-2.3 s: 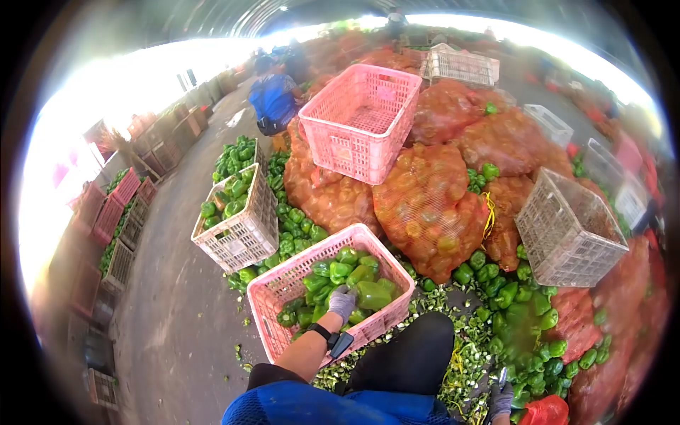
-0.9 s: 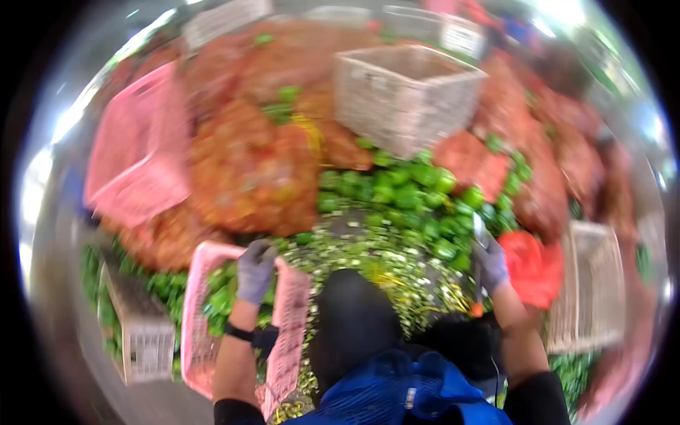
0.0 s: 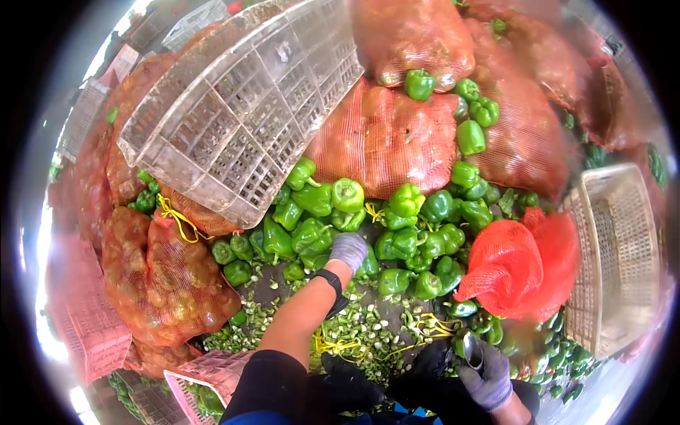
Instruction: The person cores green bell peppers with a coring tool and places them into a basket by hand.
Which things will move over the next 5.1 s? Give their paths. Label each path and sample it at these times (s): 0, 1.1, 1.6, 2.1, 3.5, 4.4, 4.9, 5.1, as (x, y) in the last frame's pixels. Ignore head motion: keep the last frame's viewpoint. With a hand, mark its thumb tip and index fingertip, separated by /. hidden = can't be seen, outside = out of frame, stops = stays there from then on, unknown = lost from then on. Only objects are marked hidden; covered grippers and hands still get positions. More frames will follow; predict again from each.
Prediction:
metal coring tool with orange handle: (473, 353) outside (350, 423) (321, 365) (411, 386) (444, 379) (380, 424) outside
green bell pepper: (365, 263) (236, 322) outside outside hidden hidden hidden hidden
green bell pepper: hidden hidden hidden hidden (331, 293) (352, 337) outside outside
left hand: (355, 248)/(355, 249) (209, 337)/(203, 326) outside outside (317, 303)/(302, 292) (351, 340)/(351, 325) outside outside
right hand: (459, 368)/(469, 343) outside/(439, 420) outside/(342, 417) (316, 372)/(318, 361) (403, 404)/(408, 387) (426, 398)/(431, 380) outside/(366, 416) outside

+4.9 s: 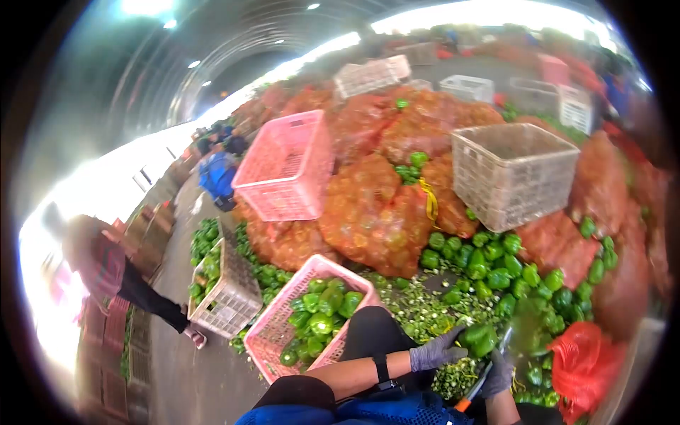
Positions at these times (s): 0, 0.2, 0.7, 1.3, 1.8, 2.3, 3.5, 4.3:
metal coring tool with orange handle: (499, 351) (490, 342) (484, 346) (473, 358) (472, 363) (471, 376) (482, 383) outside
green bell pepper: (478, 339) (457, 357) (461, 366) (451, 339) (459, 347) (466, 360) (481, 371) hidden
left hand: (466, 346)/(471, 329) (452, 349)/(459, 344) (465, 386)/(461, 346) (448, 360)/(459, 320) (453, 367)/(469, 330) (455, 375)/(475, 348) (470, 382)/(497, 360) (449, 400)/(478, 385)
right hand: (493, 347)/(494, 343) (474, 353)/(480, 342) (473, 360)/(490, 334) (467, 369)/(477, 364) (471, 375)/(479, 368) (460, 383)/(464, 378) (474, 392)/(482, 385) (455, 411)/(460, 406)

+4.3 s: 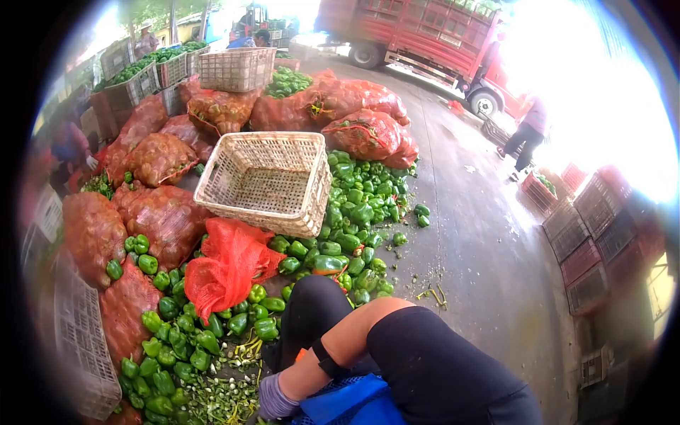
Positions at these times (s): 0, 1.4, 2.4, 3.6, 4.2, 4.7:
metal coring tool with orange handle: (301, 357) outside hidden (180, 347) (194, 341) (196, 347)
left hand: outside/(248, 404) outside outside outside unknown
right hand: (282, 415)/(276, 411) outside outside (184, 355)/(183, 351) (192, 348)/(191, 345) (202, 358)/(199, 353)

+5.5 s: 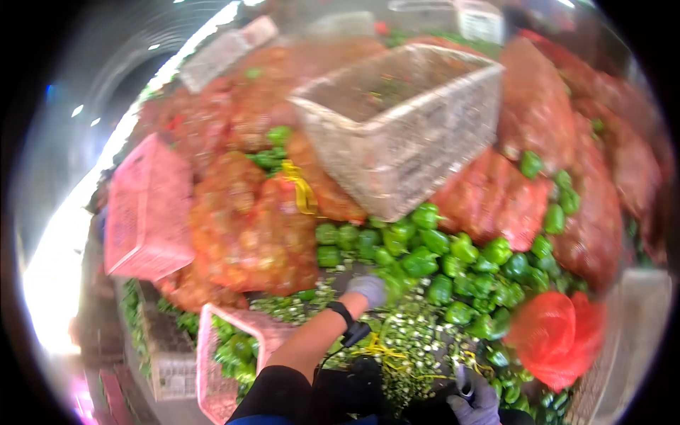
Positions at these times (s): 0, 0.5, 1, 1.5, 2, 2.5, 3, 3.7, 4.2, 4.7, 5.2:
metal coring tool with orange handle: (464, 382) (429, 378) (394, 388) outside outside (370, 423) outside outside outside outside outside
green bell pepper: (391, 282) (371, 418) (332, 417) outside outside (342, 423) outside outside outside outside outside
left hand: (383, 293)/(377, 294) (349, 418)/(355, 404) outside/(308, 408) outside/(287, 424) outside (354, 424)/(336, 420) outside/(363, 410) outside outside outside/(372, 421) outside/(363, 422)
right hand: (452, 398)/(468, 370) (411, 394)/(420, 371) (379, 400)/(377, 387) outside outside outside outside outside outside outside outside

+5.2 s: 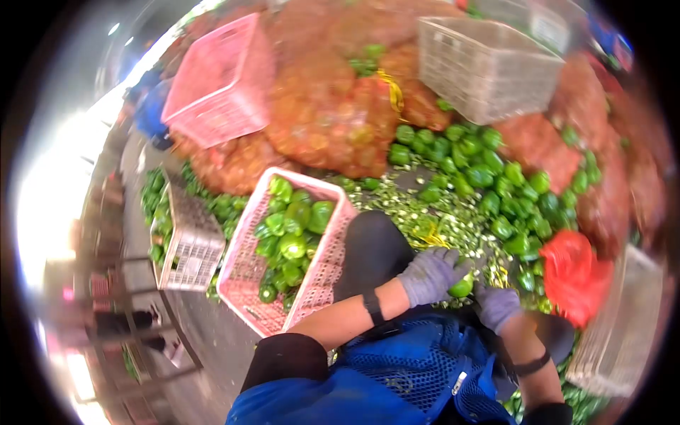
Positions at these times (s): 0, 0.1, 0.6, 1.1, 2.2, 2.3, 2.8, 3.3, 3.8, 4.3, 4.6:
metal coring tool with orange handle: (480, 289) (480, 281) (504, 266) (530, 227) (519, 228) (515, 234) (483, 274) (475, 294) (473, 277) (475, 278) (466, 298)
green bell pepper: (460, 283) (452, 262) (312, 227) hidden hidden hidden hidden hidden hidden hidden hidden
green bell pepper: (480, 176) (480, 176) (480, 176) (480, 176) (503, 202) (501, 213) (478, 256) (472, 272) (469, 256) (468, 259) (461, 278)
left hand: (449, 294)/(462, 261) (439, 278)/(446, 240) (315, 231)/(293, 222) (419, 184)/(411, 159) (497, 215)/(512, 184) (492, 228)/(512, 191) (462, 269)/(491, 239) (457, 281)/(494, 249) (464, 269)/(479, 234) (463, 269)/(477, 242) (454, 290)/(477, 258)
right hand: (481, 300)/(483, 291) (481, 292)/(483, 274) (497, 279)/(505, 272) (522, 234)/(525, 231) (518, 242)/(521, 229) (519, 251)/(522, 238) (479, 288)/(481, 280) (471, 306)/(469, 300) (468, 287)/(464, 286) (471, 290)/(466, 292) (463, 315)/(463, 308)

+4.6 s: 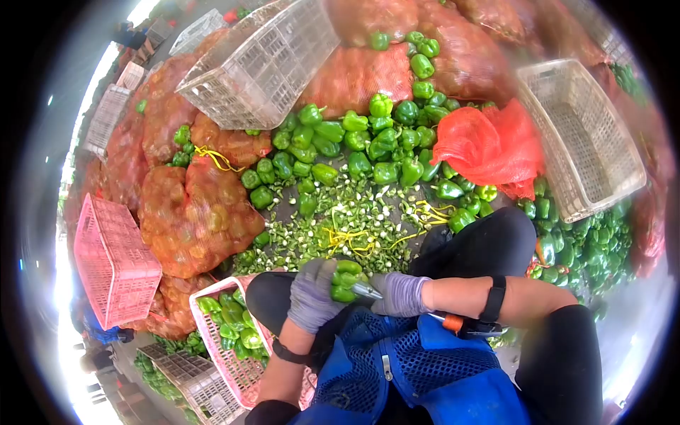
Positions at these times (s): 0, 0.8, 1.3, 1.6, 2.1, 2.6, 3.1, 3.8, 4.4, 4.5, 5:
metal coring tool with orange handle: (368, 291) (348, 270) (365, 232) (347, 252) (323, 259) (333, 267) (336, 250) (335, 242) (329, 278) (330, 279) (346, 230)
green bell pepper: (346, 282) (330, 269) (337, 270) (346, 288) (321, 289) (347, 316) (341, 286) (344, 285) (351, 320) (354, 322) (330, 271)
left hand: (353, 292)/(335, 262) (356, 282)/(314, 252) (355, 286)/(316, 255) (363, 292)/(341, 262) (352, 300)/(323, 266) (353, 321)/(362, 276) (369, 306)/(344, 246) (366, 308)/(335, 252) (358, 344)/(359, 269) (363, 344)/(357, 266) (356, 291)/(314, 250)
right hand: (375, 308)/(376, 297) (363, 286)/(366, 275) (372, 256)/(378, 241) (354, 274)/(352, 254) (331, 275)/(338, 266) (343, 289)/(344, 270) (344, 267)/(349, 249) (348, 265)/(351, 249) (344, 294)/(333, 271) (345, 294)/(333, 270) (357, 252)/(359, 232)

